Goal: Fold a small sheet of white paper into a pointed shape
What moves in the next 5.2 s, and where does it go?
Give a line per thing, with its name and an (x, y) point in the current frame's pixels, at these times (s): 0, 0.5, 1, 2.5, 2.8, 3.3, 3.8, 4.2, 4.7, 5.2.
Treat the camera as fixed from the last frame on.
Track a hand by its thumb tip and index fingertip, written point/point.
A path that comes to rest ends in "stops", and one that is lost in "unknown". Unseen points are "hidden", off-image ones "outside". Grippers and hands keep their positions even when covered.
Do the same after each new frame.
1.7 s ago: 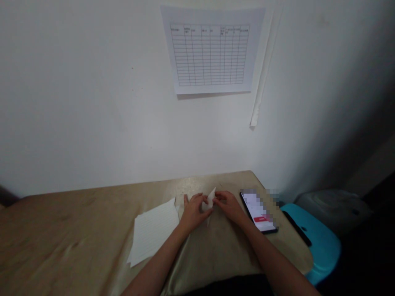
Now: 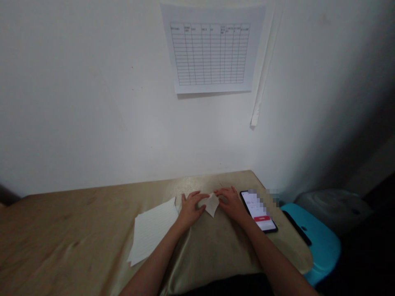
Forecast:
left hand: (204, 207)/(208, 196) (201, 209)/(207, 201) (202, 209)/(206, 205) (210, 210)/(210, 196) (210, 210)/(210, 196) (210, 209)/(209, 196) (210, 209)/(210, 196) (210, 210)/(209, 198) (204, 211)/(201, 209) (204, 208)/(201, 207)
right hand: (220, 200)/(214, 196) (222, 205)/(211, 202) (222, 207)/(211, 206) (218, 205)/(211, 196) (218, 204)/(212, 196) (218, 206)/(220, 204) (217, 204)/(217, 198) (214, 207)/(212, 198) stops

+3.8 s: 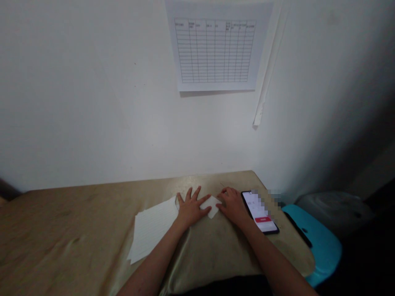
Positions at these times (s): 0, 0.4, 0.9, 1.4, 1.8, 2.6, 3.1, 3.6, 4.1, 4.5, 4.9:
left hand: (211, 209)/(210, 195) (210, 209)/(210, 197) (204, 210)/(201, 208) (204, 207)/(202, 206) (205, 206)/(210, 195) (205, 211)/(206, 203) (204, 212)/(201, 213) (204, 211)/(200, 212) (208, 213)/(207, 201) (208, 213)/(207, 203) (207, 210)/(207, 207)

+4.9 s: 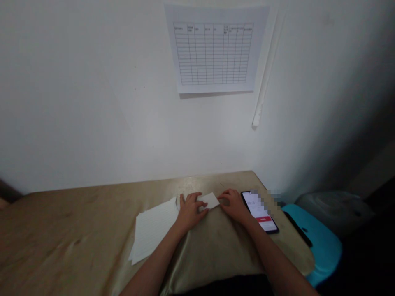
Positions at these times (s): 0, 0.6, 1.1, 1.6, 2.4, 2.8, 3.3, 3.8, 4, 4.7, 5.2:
left hand: (207, 210)/(207, 207) (207, 209)/(208, 207) (208, 211)/(209, 208) (207, 214)/(210, 203) (210, 220)/(211, 208) (211, 220)/(211, 207) (213, 214)/(210, 207) (215, 218)/(210, 207) stops

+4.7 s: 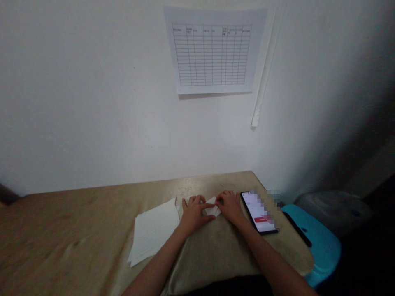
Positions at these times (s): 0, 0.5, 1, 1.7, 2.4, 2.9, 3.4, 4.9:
right hand: (218, 202)/(217, 202) (217, 202)/(216, 202) (217, 201)/(217, 202) (213, 212)/(217, 202) (221, 201)/(217, 201) (220, 201)/(216, 203) (217, 211)/(216, 203) (220, 203)/(218, 201)

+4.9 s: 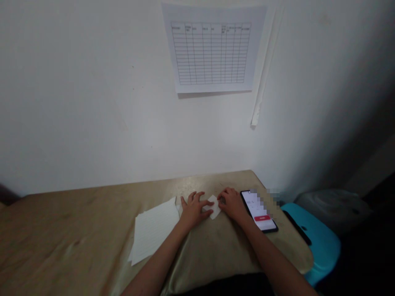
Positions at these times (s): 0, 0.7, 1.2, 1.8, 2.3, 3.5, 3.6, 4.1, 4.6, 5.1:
left hand: (211, 213)/(212, 204) (211, 212)/(212, 204) (211, 213)/(212, 204) (211, 213)/(212, 205) (211, 213)/(212, 205) (210, 221)/(212, 204) (210, 221)/(212, 204) (212, 219)/(209, 205) (204, 217)/(207, 207) (204, 211)/(205, 210)
right hand: (220, 202)/(218, 200) (221, 198)/(220, 198) (219, 203)/(220, 199) (216, 216)/(218, 199) (217, 214)/(218, 199) (222, 199)/(219, 198) (222, 201)/(219, 198) (217, 209)/(212, 204) (220, 209)/(212, 204) (217, 209)/(213, 208)

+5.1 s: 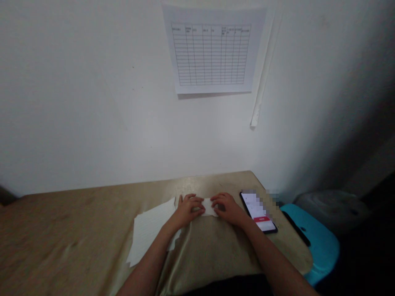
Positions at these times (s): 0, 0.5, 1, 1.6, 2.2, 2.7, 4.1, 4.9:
left hand: (204, 212)/(205, 211) (204, 206)/(206, 205) (206, 203)/(206, 203) (206, 204)/(206, 205) (205, 204)/(205, 204) (208, 209)/(205, 208) (202, 207)/(206, 205) (201, 207)/(206, 206)

